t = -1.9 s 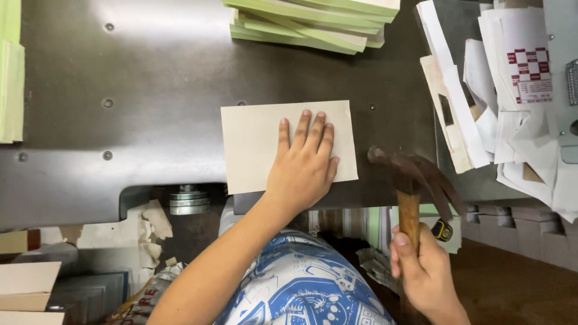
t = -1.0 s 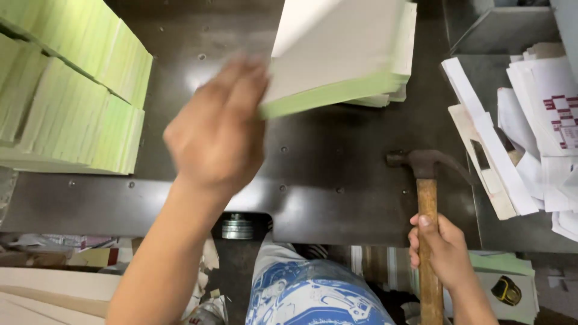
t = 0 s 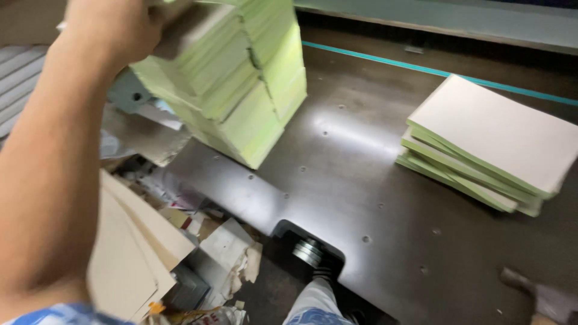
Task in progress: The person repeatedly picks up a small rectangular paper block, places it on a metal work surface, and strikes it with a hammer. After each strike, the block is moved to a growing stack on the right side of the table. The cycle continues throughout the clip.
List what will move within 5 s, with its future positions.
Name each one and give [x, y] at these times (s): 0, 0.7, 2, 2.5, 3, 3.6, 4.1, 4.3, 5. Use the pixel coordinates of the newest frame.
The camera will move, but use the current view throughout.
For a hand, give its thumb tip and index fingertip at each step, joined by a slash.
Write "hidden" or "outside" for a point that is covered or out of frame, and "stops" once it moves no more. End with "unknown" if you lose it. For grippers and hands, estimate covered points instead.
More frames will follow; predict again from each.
claw hammer with wooden handle: [547, 309] outside outside outside outside outside outside outside outside
cream paper block with green edges: [172, 18] [429, 249] [420, 248] [423, 245] [444, 223] [522, 160] [525, 168] stops
cream paper block with green edges: hidden hidden hidden hidden hidden [178, 58] [178, 40] [239, 98] [410, 260]
left hand: [166, 23]/[155, 13] [454, 311]/[464, 289] [453, 285]/[450, 249] [455, 286]/[450, 246] [375, 223]/[385, 203] [519, 212]/[520, 163] [209, 65]/[180, 43] unknown
right hand: [481, 313]/[480, 311] outside outside outside outside outside outside outside outside

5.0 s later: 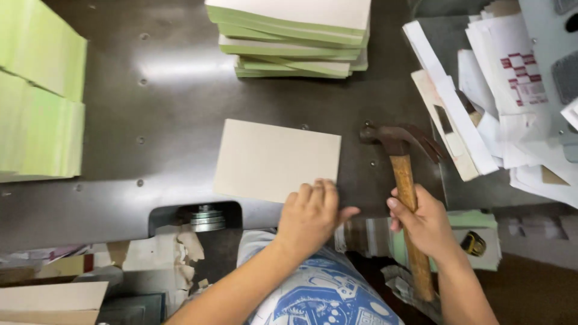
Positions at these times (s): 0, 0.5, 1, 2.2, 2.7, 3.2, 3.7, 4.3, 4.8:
claw hammer with wooden handle: [403, 176] [413, 187] [390, 174] [388, 186] [421, 209] [389, 218] [408, 200] [417, 184] [418, 177]
cream paper block with green edges: [278, 163] [303, 168] [302, 168] [291, 165] [293, 160] [290, 161] [287, 200] outside outside
left hand: [342, 202]/[325, 182] [347, 193]/[331, 154] [345, 188]/[329, 153] [337, 182]/[318, 148] [336, 179]/[318, 145] [337, 180]/[318, 145] [310, 239]/[316, 198] outside outside
right hand: [391, 200]/[393, 197] [391, 200]/[396, 203] [379, 193]/[389, 208] [380, 206]/[386, 222] [395, 231]/[396, 236] [386, 241]/[392, 252] [398, 219]/[396, 228] [412, 204]/[401, 211] unknown

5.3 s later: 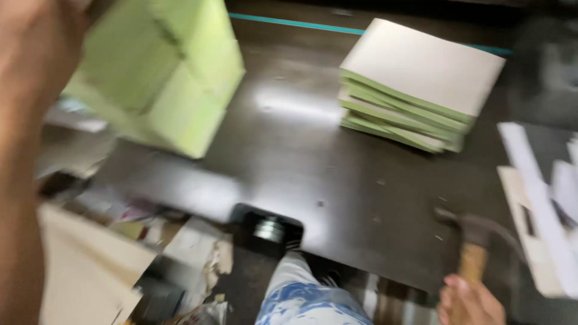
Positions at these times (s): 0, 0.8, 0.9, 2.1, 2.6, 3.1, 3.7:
claw hammer with wooden handle: [472, 257] [466, 269] [471, 271] [451, 260] [425, 262] [448, 275] [435, 292]
cream paper block with green edges: [205, 127] [362, 211] [360, 212] [355, 208] [357, 204] stops
right hand: [457, 283]/[445, 284] [444, 284]/[443, 281] [444, 282]/[446, 279] [426, 272]/[430, 283] [418, 278]/[422, 291] [423, 286]/[426, 296] [413, 308]/[417, 317]

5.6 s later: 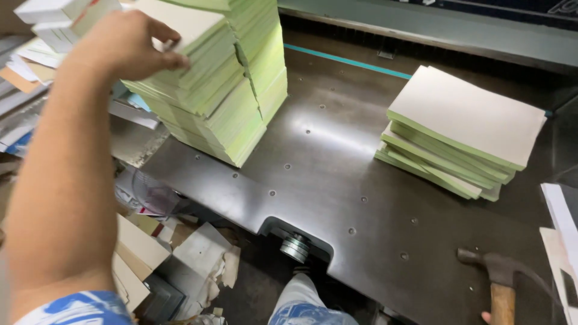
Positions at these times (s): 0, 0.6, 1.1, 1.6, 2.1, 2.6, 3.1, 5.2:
claw hammer with wooden handle: hidden [497, 318] [497, 305] [472, 287] [510, 305] [463, 299] [489, 323] hidden
cream paper block with green edges: [167, 29] [359, 211] [386, 229] [384, 228] [386, 226] [384, 225] [383, 222] [462, 80]
left hand: [185, 64]/[172, 37] [405, 253]/[400, 247] [419, 265]/[418, 231] [420, 264]/[418, 229] [422, 259]/[417, 226] [418, 254]/[415, 223] [416, 244]/[413, 218] [155, 42]/[137, 22]

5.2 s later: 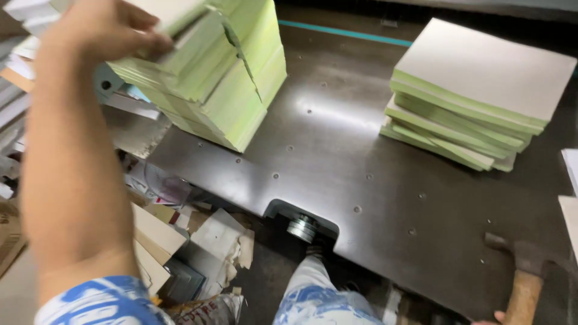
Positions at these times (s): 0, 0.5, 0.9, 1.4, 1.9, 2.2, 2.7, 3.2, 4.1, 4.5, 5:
claw hammer with wooden handle: hidden [510, 304] [516, 307] [472, 285] [506, 289] [477, 294] [460, 292] [467, 311] [520, 313] [522, 309] [515, 306]
cream paper block with green edges: [149, 14] [338, 155] [396, 209] [393, 211] [389, 209] [389, 209] [389, 209] [390, 205] [379, 231] [527, 49] [492, 78]
left hand: [167, 41]/[149, 21] [351, 202]/[361, 185] [420, 248]/[422, 222] [421, 251]/[420, 216] [419, 246]/[413, 212] [420, 244]/[413, 210] [418, 240]/[413, 210] [418, 235]/[411, 206] [361, 248]/[379, 236] [476, 97]/[492, 81] [291, 64]/[275, 23]

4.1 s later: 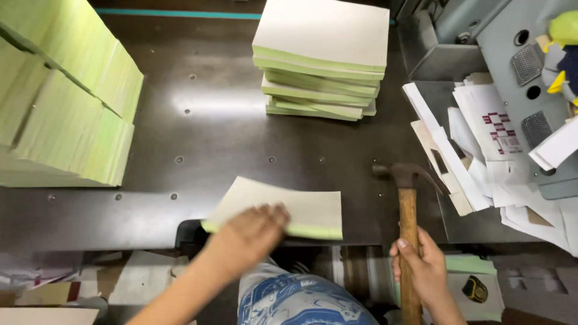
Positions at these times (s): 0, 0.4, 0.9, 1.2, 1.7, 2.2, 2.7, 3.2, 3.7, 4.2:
claw hammer with wooden handle: [407, 212] [408, 208] [403, 207] [401, 207] [396, 207] [399, 211] [382, 203] [396, 208] [382, 215] [400, 232]
cream paper block with green edges: [275, 211] outside [303, 18] [303, 18] [303, 18] hidden hidden hidden hidden hidden
cream paper block with green edges: hidden outside outside outside [206, 137] [307, 187] [301, 180] [300, 177] [297, 179] [295, 173]
left hand: [271, 229]/[282, 211] [308, 41]/[315, 19] [68, 53]/outside outside [253, 172]/[250, 157] [334, 208]/[328, 183] [331, 201]/[322, 172] [328, 195]/[317, 168] [327, 194]/[315, 166] [324, 188]/[311, 161]

